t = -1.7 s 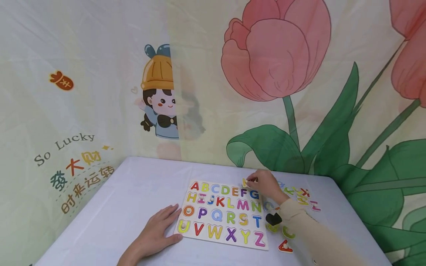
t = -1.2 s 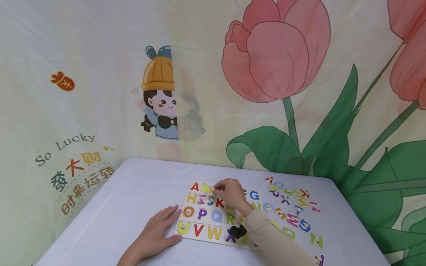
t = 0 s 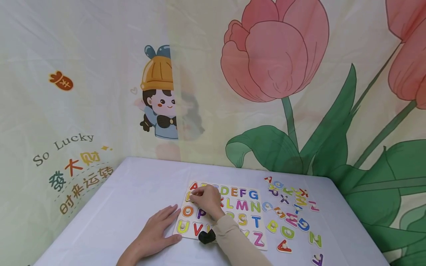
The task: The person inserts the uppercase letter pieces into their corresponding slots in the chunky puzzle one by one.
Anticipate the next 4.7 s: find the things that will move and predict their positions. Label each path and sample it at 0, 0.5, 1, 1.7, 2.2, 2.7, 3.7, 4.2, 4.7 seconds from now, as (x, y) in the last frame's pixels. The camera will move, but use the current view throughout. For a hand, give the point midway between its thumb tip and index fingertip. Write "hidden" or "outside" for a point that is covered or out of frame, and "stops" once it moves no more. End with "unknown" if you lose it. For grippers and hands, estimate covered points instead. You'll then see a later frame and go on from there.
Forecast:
red letter V piece: (268, 180) (268, 180) (268, 180) (268, 180) (268, 180) (268, 178) (225, 202) (202, 220) (196, 228)
right hand: (189, 197) (188, 198) (189, 198) (232, 182) (268, 177) (269, 180) (225, 206) (202, 221) (195, 226)

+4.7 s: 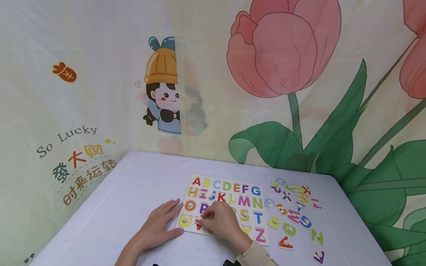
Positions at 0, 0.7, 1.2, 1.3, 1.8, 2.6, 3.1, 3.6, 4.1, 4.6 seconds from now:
right hand: (197, 221) (195, 223) (195, 223) (194, 223) (195, 224) (209, 213) (273, 188) (277, 190) stops

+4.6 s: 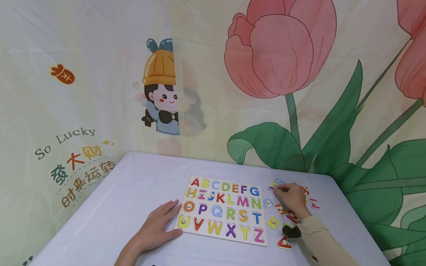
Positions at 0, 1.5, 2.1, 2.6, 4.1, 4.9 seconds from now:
purple letter P piece: (274, 188) (205, 207) (201, 208) stops
yellow letter Y piece: (272, 184) (272, 184) (272, 184) (272, 184) (272, 184) (240, 189)
right hand: (275, 190) (205, 207) (198, 209) (205, 204) (272, 186) (240, 193)

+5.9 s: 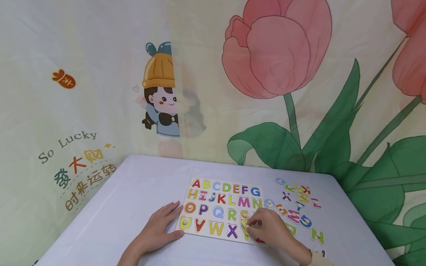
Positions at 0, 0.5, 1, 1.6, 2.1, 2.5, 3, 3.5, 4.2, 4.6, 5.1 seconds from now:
yellow letter Y piece: (245, 224) (245, 231) stops
light blue letter C piece: (270, 204) (270, 204) (270, 204) (270, 204) (270, 204) (270, 204) (269, 203) (267, 202) (218, 187) (215, 186) (215, 186)
right hand: (244, 230) (244, 233) (242, 233) (242, 233) (259, 214) (268, 203) (268, 203) (267, 201) (220, 189) (214, 186) (214, 186)

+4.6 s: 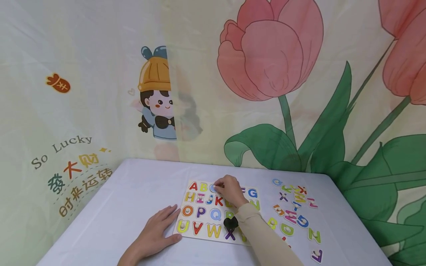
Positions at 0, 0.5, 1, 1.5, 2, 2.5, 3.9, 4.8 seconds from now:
light blue letter Q piece: (278, 183) (278, 183) (278, 183) (278, 183) (277, 182) (270, 183) (215, 214) (215, 214)
right hand: (212, 188) (211, 188) (242, 180) (274, 181) (276, 183) (270, 183) (212, 214) (238, 203)

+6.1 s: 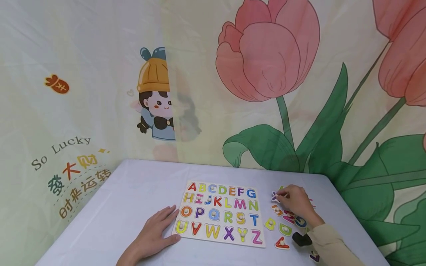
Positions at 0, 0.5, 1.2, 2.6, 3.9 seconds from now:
purple letter X piece: (276, 197) (250, 212) (229, 232) stops
yellow-green letter B piece: (270, 224) (270, 224) (270, 224) (270, 224) (229, 201)
right hand: (275, 198) (248, 214) (228, 233) (269, 220) (228, 200)

